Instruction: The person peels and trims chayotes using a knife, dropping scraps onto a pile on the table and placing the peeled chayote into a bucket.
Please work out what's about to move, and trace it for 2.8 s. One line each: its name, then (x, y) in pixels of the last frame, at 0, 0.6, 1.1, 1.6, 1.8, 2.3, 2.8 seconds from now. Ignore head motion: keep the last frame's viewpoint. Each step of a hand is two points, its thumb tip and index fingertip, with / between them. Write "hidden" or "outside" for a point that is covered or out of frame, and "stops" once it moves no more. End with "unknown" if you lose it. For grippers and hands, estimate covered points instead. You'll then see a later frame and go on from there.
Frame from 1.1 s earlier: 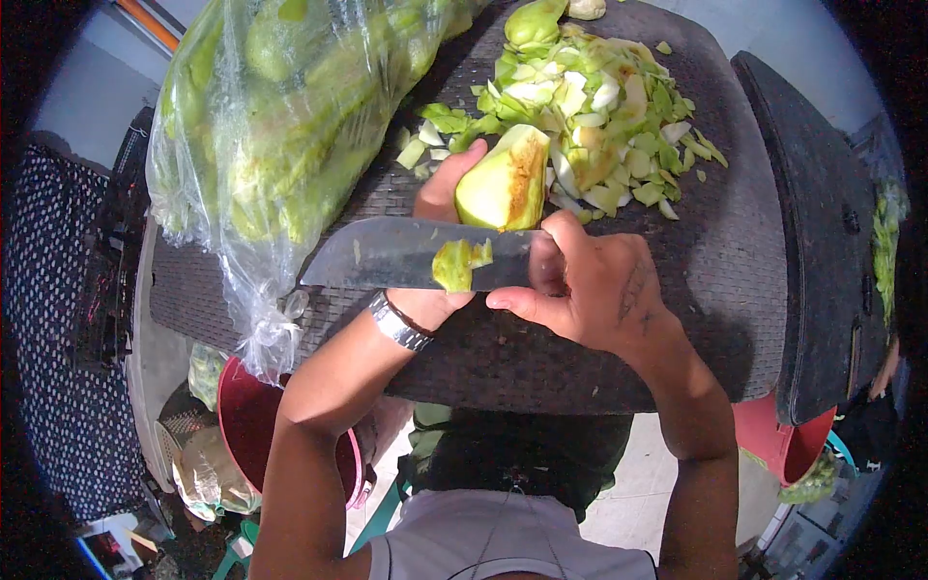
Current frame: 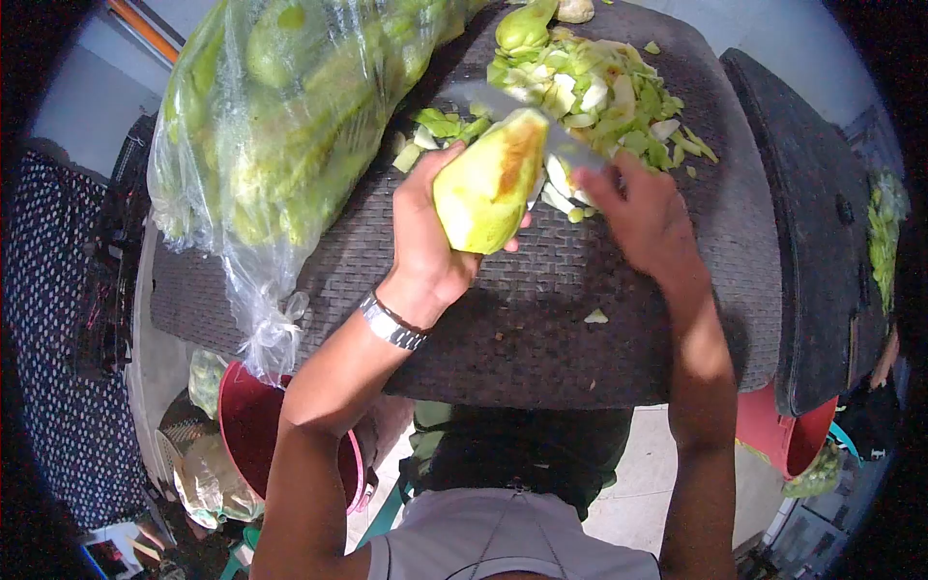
large kitchen knife: (551, 138) (531, 122) (592, 104) (540, 130) (559, 66) (568, 32) (462, 245)
left hand: (451, 148)/(511, 155) (464, 142)/(507, 153) (467, 142)/(510, 155) (460, 140)/(504, 150) (454, 139)/(499, 148) (442, 130)/(497, 135) (444, 133)/(498, 135)
right hand: (573, 176)/(611, 185) (553, 200)/(587, 202) (593, 182)/(631, 186) (566, 210)/(598, 191) (591, 149)/(615, 132) (560, 106)/(611, 115) (496, 297)/(549, 239)

